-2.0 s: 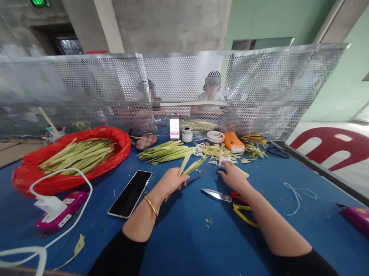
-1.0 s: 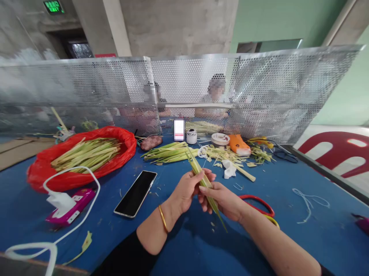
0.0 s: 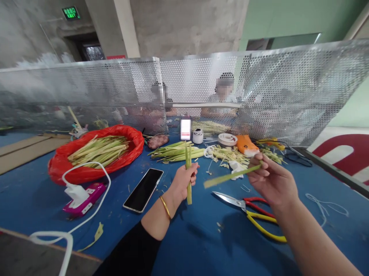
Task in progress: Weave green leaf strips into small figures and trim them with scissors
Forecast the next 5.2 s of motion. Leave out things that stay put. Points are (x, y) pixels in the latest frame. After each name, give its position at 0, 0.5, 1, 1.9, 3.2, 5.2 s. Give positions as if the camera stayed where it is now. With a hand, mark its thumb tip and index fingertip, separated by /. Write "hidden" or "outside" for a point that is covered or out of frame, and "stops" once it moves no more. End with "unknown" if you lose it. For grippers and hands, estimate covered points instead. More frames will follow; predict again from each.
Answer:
bunch of green leaf strips: (189, 173) (212, 196) (200, 174) (214, 175) (204, 210) (206, 209)
long white string: (324, 207) (324, 207) (324, 207) (324, 207) (324, 207) (340, 191)
left hand: (200, 161)/(199, 168) (224, 180)/(230, 192) (217, 175)/(215, 175) (220, 174)/(220, 192) (217, 180)/(218, 185) (221, 184)/(221, 188)
right hand: (258, 156)/(256, 159) (228, 166)/(225, 169) (228, 163)/(221, 163) (221, 170)/(218, 166) (222, 175)/(221, 173) (334, 143)/(343, 149)

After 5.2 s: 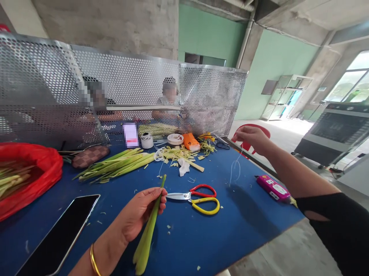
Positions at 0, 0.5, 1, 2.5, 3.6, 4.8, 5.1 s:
bunch of green leaf strips: (150, 225) (188, 197) (154, 202) (155, 213) (172, 181) (174, 182) (164, 173)
long white string: (236, 166) (228, 182) (230, 191) stops
short white string: hidden hidden (180, 182) (166, 180) hidden hidden (162, 181)
left hand: (165, 190)/(166, 194) (200, 170)/(202, 174) (168, 171)/(170, 174) (166, 179)/(168, 184) (170, 183)/(171, 192) (169, 184)/(171, 188) (161, 175)/(163, 179)
right hand: (230, 135)/(235, 139) (199, 166)/(203, 167) (225, 157)/(225, 160) (168, 179)/(168, 184) (168, 180)/(172, 186) (167, 180)/(172, 186) (167, 186)/(166, 193)

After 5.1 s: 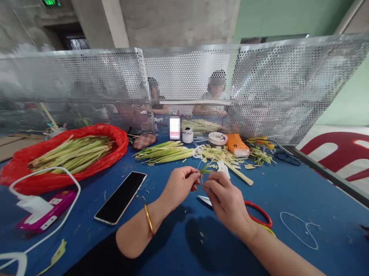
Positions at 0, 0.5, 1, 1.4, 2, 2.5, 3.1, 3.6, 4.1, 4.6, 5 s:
bunch of green leaf strips: (204, 172) (206, 175) (183, 195) (206, 174) (206, 177) (185, 183) (186, 189) (204, 174) (204, 173) (187, 198) (186, 201)
short white string: (202, 180) (202, 180) (211, 186) (202, 179) (199, 181) hidden hidden hidden hidden (200, 185) (202, 183)
left hand: (202, 173)/(203, 178) (201, 175)/(203, 178) (205, 196)/(208, 198) (203, 176)/(202, 176) (202, 176)/(202, 179) (200, 175)/(203, 178) (202, 182)/(205, 184) (203, 177)/(204, 178) (203, 177)/(203, 176) (205, 177)/(204, 176) (206, 178)/(204, 176)
right hand: (207, 187)/(204, 194) (206, 197)/(201, 204) (214, 178)/(217, 188) (206, 185)/(207, 194) (204, 200)/(196, 206) (211, 175)/(211, 179) (212, 174)/(214, 184) (210, 179)/(210, 175) (212, 174)/(210, 170) (199, 189)/(199, 189) (201, 185)/(199, 183)

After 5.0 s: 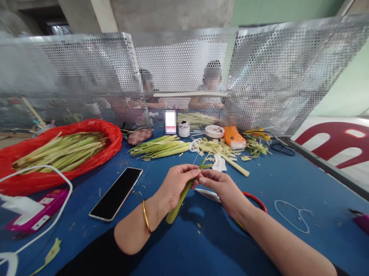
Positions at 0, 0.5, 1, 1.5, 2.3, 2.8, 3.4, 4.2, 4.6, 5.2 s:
bunch of green leaf strips: (183, 195) (182, 194) (181, 192) (173, 185) (203, 172) (181, 189) (184, 202) (187, 208) (188, 227) (179, 236)
short white string: (199, 176) (201, 174) (199, 173) (201, 178) (200, 176) (200, 175) (198, 178) (197, 180) (194, 192) (191, 199)
left hand: (203, 172)/(201, 169) (199, 170)/(198, 167) (198, 169)/(198, 167) (197, 181)/(202, 183) (199, 175)/(200, 176) (203, 177)/(200, 178) (200, 174)/(199, 173) (197, 178)/(197, 177) (194, 190)/(193, 190) (188, 198)/(193, 200)
right hand: (198, 178)/(195, 177) (206, 171)/(208, 175) (202, 173)/(201, 179) (210, 179)/(206, 185) (206, 181)/(204, 192) (202, 176)/(203, 184) (196, 178)/(196, 183) (194, 183)/(196, 187) (192, 198)/(200, 201) (192, 195)/(195, 205)

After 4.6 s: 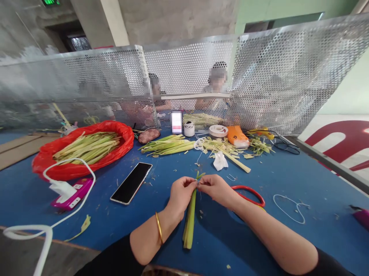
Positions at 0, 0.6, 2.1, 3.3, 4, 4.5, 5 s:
bunch of green leaf strips: (191, 211) (184, 218) (184, 232) (184, 233) (184, 229) stops
short white string: (197, 183) (194, 189) (193, 190) (199, 187) (195, 188) (193, 192) (193, 188)
left hand: (197, 182)/(196, 182) (192, 188)/(196, 190) (193, 194)/(196, 199) (197, 188)/(199, 194) (196, 186)/(195, 189) (196, 189)/(195, 189) (189, 188)/(192, 192)
right hand: (195, 187)/(202, 190) (195, 186)/(198, 194) (194, 184)/(190, 179) (201, 180)/(198, 180) (198, 184)/(198, 191) (200, 183)/(195, 181) (198, 187)/(192, 186)

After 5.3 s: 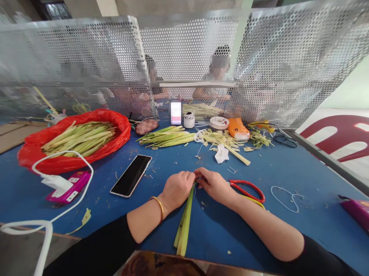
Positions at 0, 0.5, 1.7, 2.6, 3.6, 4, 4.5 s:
bunch of green leaf strips: (187, 216) (190, 218) (191, 216) (188, 220) (186, 223) stops
right hand: (199, 180)/(192, 178) (199, 180)/(197, 181) (196, 186)/(197, 186) (197, 184)/(198, 188) (195, 180)/(197, 186) (193, 179)/(195, 183) (197, 183)/(189, 181)

